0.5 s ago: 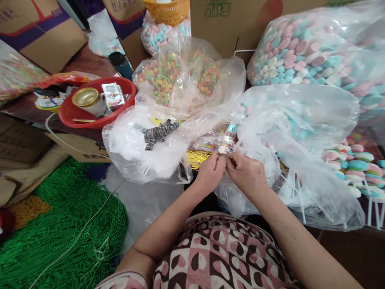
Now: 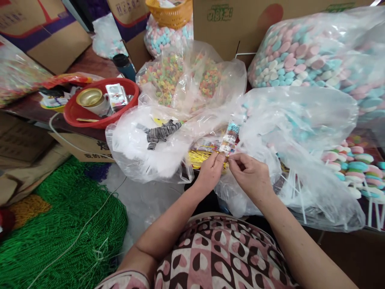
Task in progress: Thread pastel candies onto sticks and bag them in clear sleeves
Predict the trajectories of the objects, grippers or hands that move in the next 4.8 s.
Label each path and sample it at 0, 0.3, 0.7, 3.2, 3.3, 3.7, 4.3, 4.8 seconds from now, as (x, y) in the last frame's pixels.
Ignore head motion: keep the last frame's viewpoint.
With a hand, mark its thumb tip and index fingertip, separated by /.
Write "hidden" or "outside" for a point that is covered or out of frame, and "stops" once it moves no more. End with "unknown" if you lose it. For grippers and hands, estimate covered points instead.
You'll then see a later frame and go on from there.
candy skewer in printed clear sleeve: (230, 139) (239, 142) (257, 151) (263, 173) (267, 179) hidden hidden hidden
gold twist tie: (227, 158) (231, 160) (238, 168) hidden hidden hidden hidden hidden
left hand: (226, 152)/(224, 163) (231, 155)/(230, 167) (239, 165)/(234, 179) (261, 191)/(252, 199) (266, 195)/(257, 204) (239, 159)/(238, 164) (218, 170)/(215, 168) (215, 153)/(215, 155)
right hand: (232, 160)/(227, 160) (232, 159)/(232, 165) (240, 168)/(235, 164) (300, 188)/(282, 190) (307, 192)/(286, 194) unknown

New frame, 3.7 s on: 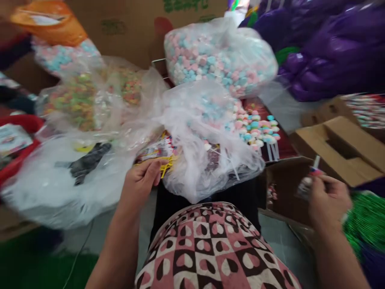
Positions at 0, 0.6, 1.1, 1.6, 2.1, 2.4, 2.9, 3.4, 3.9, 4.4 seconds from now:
printed clear sleeve: hidden hidden hidden hidden hidden hidden (160, 142) (193, 147) (204, 151) (212, 156)
left hand: (160, 161)/(168, 164) (166, 174)/(165, 173) (158, 160)/(160, 162) (152, 151)/(155, 148) (157, 148)/(159, 152) (152, 145)/(157, 147) (156, 147)/(161, 149) (184, 143)/(181, 152) unknown

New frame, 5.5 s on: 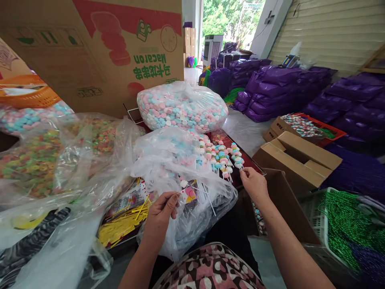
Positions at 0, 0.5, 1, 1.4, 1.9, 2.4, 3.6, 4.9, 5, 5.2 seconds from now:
pastel candy skewer: (237, 156) (240, 156) (239, 152) (237, 151) (236, 149) (235, 148) (238, 145) (211, 186) (214, 175) (218, 156)
printed clear sleeve: (188, 195) (186, 196) (188, 195) (187, 196) (186, 196) (188, 198) (178, 193) (184, 196) (186, 195) (192, 198)
left hand: (176, 196)/(178, 196) (174, 196)/(177, 198) (176, 195)/(179, 199) (175, 196)/(177, 200) (174, 197)/(177, 202) (176, 198)/(179, 202) (167, 196)/(170, 198) (172, 197)/(177, 198) (173, 197)/(178, 198) (180, 199)/(184, 197)
right hand: (241, 171)/(240, 172) (247, 172)/(245, 172) (259, 158)/(258, 159) (254, 154)/(253, 157) (253, 150)/(254, 155) (249, 145)/(250, 148) (253, 138)/(254, 140) (232, 192)/(231, 191) (234, 190)/(233, 191) (219, 190)/(219, 189)

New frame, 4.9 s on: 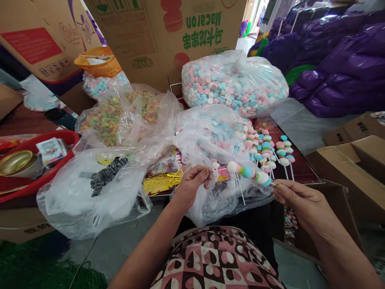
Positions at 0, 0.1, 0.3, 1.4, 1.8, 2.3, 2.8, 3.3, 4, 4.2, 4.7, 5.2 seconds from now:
pastel candy skewer: (248, 173) (257, 162) (275, 140) (246, 145) (269, 145) (242, 181) (246, 182) (240, 187) (232, 175) (221, 175) (216, 177) (217, 171)
printed clear sleeve: (220, 173) (222, 173) (227, 177) (229, 184) (219, 175) (216, 175) (222, 176) (222, 180) (213, 159) (200, 154) (195, 154) (204, 154)
left hand: (209, 170)/(212, 173) (210, 171)/(213, 173) (215, 175)/(218, 174) (221, 181)/(225, 179) (210, 172)/(211, 172) (207, 170)/(211, 169) (214, 174)/(217, 174) (219, 175)/(221, 176) (204, 167)/(220, 143) (215, 156)/(222, 153) (213, 156)/(221, 149) (215, 167)/(215, 145)
right hand: (277, 184)/(273, 184) (283, 183)/(278, 184) (266, 178)/(263, 177) (241, 177)/(237, 179) (257, 181)/(251, 178) (264, 203)/(255, 197) (278, 203)/(270, 195) (271, 201)/(263, 198) (245, 197)/(240, 202) (241, 198)/(236, 198) (234, 198)/(229, 202) (232, 196)/(226, 201)

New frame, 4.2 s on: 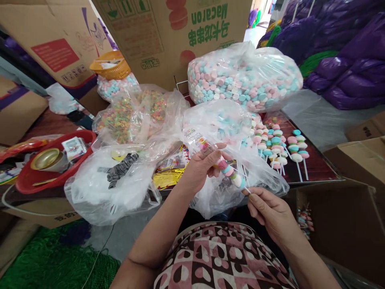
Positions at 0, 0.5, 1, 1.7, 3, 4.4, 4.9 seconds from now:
pastel candy skewer: (227, 169) (221, 171) (222, 165) (218, 166) (220, 158) stops
printed clear sleeve: (205, 149) (201, 147) (209, 148) (209, 155) (218, 155) stops
left hand: (220, 150)/(227, 147) (218, 149)/(226, 143) (220, 159)/(220, 139) (228, 158)/(230, 169) (233, 172)/(238, 168) (232, 173)/(239, 181) (224, 169)/(238, 167)
right hand: (248, 192)/(243, 192) (240, 191)/(235, 196) (238, 190)/(232, 195) (235, 191)/(230, 190) (232, 185)/(231, 195) (229, 186)/(232, 202) (228, 187)/(226, 196)

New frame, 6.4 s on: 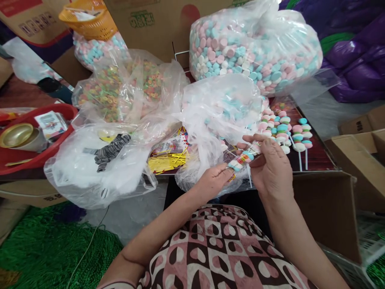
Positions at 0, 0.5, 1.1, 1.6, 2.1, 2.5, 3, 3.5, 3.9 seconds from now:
pastel candy skewer: (244, 159) (241, 158) (246, 156) (240, 155) (230, 152) (195, 145) (150, 141) (153, 141) (174, 140)
printed clear sleeve: (245, 158) (242, 157) (247, 156) (241, 153) (232, 150) (196, 143) (150, 139) (153, 138) (174, 138)
gold twist tie: hidden hidden hidden hidden hidden hidden hidden (181, 147) (179, 158)
left hand: (237, 167)/(236, 176) (234, 165)/(231, 178) (232, 172)/(231, 166) (245, 176)/(238, 189) (228, 167)/(229, 172) (189, 159)/(191, 163) (155, 152)/(162, 159) (158, 151)/(165, 158) (177, 156)/(177, 166)
right hand: (264, 137)/(256, 137) (260, 139)/(251, 139) (266, 134)/(260, 131) (258, 143)/(243, 127) (228, 148)/(228, 138) (189, 146)/(189, 138) (184, 152)/(187, 154) (185, 148)/(186, 151) (182, 158)/(183, 160)

